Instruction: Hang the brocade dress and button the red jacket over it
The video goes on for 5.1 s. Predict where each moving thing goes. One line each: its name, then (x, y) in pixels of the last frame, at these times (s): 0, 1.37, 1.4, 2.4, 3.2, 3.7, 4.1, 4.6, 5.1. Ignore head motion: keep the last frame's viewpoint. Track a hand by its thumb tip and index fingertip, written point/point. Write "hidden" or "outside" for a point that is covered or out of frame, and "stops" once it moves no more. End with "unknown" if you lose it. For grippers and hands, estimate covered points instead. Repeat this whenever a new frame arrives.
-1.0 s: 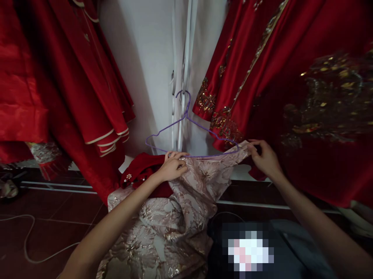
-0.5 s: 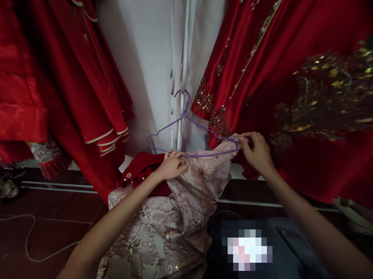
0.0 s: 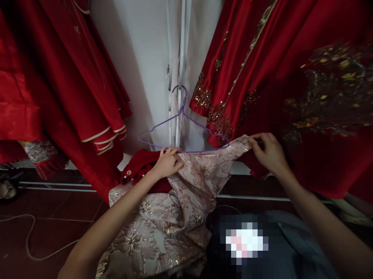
pink and gold brocade dress: (172, 211) (174, 210) (174, 210) (172, 213) (178, 215) (181, 216) (178, 214) (173, 216) (173, 216)
red jacket with jeweled clasps: (145, 167) (145, 167) (145, 167) (146, 174) (144, 166) (155, 159) (157, 156) (155, 152) (162, 144)
left hand: (182, 163)/(182, 166) (140, 147)/(141, 147) (140, 147)/(141, 146) (135, 166)/(136, 164) (136, 141)/(136, 141) (164, 118)/(163, 119) (165, 119)/(163, 126) (158, 120)/(160, 125) (161, 130)/(159, 133)
right hand: (251, 141)/(250, 140) (223, 128)/(223, 128) (223, 128)/(223, 128) (220, 130)/(221, 131) (222, 131)/(222, 131) (219, 134)/(219, 134) (200, 138)/(211, 144) (183, 147)/(183, 146) (215, 125)/(211, 120)

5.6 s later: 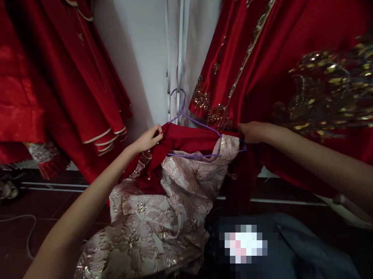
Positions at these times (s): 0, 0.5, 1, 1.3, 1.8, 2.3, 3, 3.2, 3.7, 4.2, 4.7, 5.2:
red jacket with jeweled clasps: (167, 144) (175, 143) (180, 144) (181, 146) (175, 150) (176, 152) (177, 152) (177, 152) (177, 153) (176, 152) (176, 152) (178, 156)
left hand: (163, 135)/(161, 136) (166, 137)/(164, 137) (160, 141)/(158, 140) (153, 144)/(152, 141) (175, 158)/(174, 147) (176, 160)/(173, 156) (175, 160)/(174, 154) (174, 159)/(174, 154) (178, 165)/(178, 152) (155, 160)/(159, 158) (135, 168)/(137, 162) (160, 183)/(162, 181)
right hand: (246, 142)/(240, 136) (219, 140)/(221, 143) (175, 149)/(184, 154) (185, 155)/(188, 151) (182, 151)/(183, 148) (180, 158)/(179, 151) (179, 158)/(178, 150) (178, 157)/(177, 149) (180, 161)/(185, 147) (190, 164)/(189, 168) (187, 179)/(189, 167) (194, 179)/(194, 167)

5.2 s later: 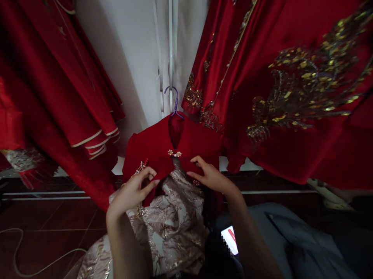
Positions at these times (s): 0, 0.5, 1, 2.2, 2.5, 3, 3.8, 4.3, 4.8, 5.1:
left hand: (156, 183)/(157, 181) (171, 159)/(181, 163) (164, 160)/(161, 162) (152, 161)/(156, 170) (153, 161)/(156, 168) (150, 164)/(152, 162) (151, 163)/(154, 160) (159, 161)/(156, 157) (158, 163)/(157, 160) (158, 166)/(156, 164)
right hand: (190, 176)/(190, 164) (194, 157)/(192, 154) (179, 176)/(178, 159) (161, 173)/(163, 166) (163, 172)/(163, 169) (163, 173)/(163, 170) (161, 162)/(163, 161) (162, 158)/(165, 158) (162, 159)/(164, 158) (165, 161)/(164, 161)

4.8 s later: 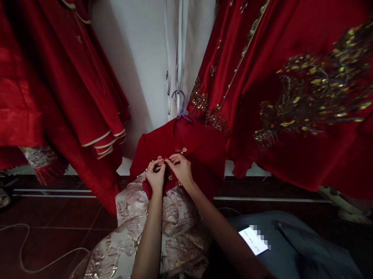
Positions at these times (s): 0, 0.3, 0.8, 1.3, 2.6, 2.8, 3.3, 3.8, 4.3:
left hand: (164, 164)/(162, 161) (163, 167)/(161, 165) (173, 187)/(173, 180) (171, 186)/(171, 184) (172, 184)/(170, 180) (172, 184)/(171, 180) (171, 185)/(171, 181) (172, 187)/(171, 183) (173, 185)/(171, 185)
right hand: (168, 160)/(170, 160) (170, 163)/(169, 163) (184, 195)/(184, 187) (186, 193)/(184, 188) (175, 181)/(174, 178) (175, 180)/(174, 178) (175, 181)/(174, 180) (175, 181)/(174, 180) (179, 183)/(177, 178)

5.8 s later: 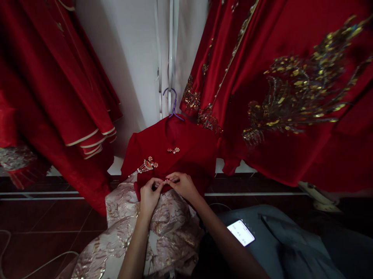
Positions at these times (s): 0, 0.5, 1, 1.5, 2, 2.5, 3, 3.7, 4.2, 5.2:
pink and gold brocade dress: (154, 231) (154, 231) (154, 231) (154, 231) (154, 231) (154, 231) (154, 231) (154, 231) (154, 231) (160, 209)
red jacket with jeweled clasps: (170, 157) (171, 156) (172, 157) (172, 157) (172, 157) (173, 157) (176, 156) (176, 157) (177, 160) (140, 174)
purple wire hanger: (173, 116) (173, 116) (173, 116) (173, 116) (173, 116) (173, 116) (173, 116) (173, 116) (173, 116) (173, 124)
left hand: (165, 184)/(163, 184) (168, 186)/(167, 186) (154, 165)/(154, 162) (154, 166)/(153, 163) (154, 167)/(154, 163) (165, 165)/(166, 162) (176, 151)/(175, 149) (178, 151)/(178, 151) (168, 144)/(166, 147) (141, 136)/(140, 138)
right hand: (169, 182)/(166, 179) (169, 187)/(168, 181) (171, 191)/(171, 187) (171, 192)/(170, 187) (171, 192)/(171, 190) (172, 192)/(175, 193) (172, 192)/(174, 193) (171, 191)/(175, 191) (171, 136)/(182, 132) (204, 133)/(202, 134)

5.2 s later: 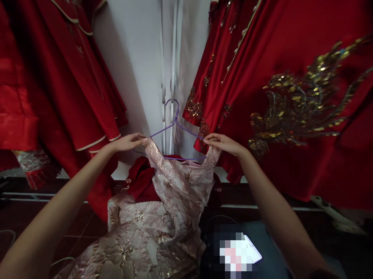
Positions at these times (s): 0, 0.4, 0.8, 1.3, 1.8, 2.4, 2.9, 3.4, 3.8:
left hand: (145, 144)/(144, 145) (144, 144)/(143, 151) (138, 159)/(135, 166) (177, 164)/(179, 164) (177, 167)/(179, 170) (187, 166)/(192, 167) (146, 153)/(146, 158) (139, 158)/(141, 161) (139, 155)/(141, 157)
right hand: (206, 143)/(204, 142) (213, 142)/(209, 143) (226, 150)/(223, 151) (215, 149)/(212, 150) (238, 143)/(235, 145) (213, 134)/(210, 134) (211, 135)/(213, 140) (212, 132)/(215, 139) (212, 132)/(215, 139)

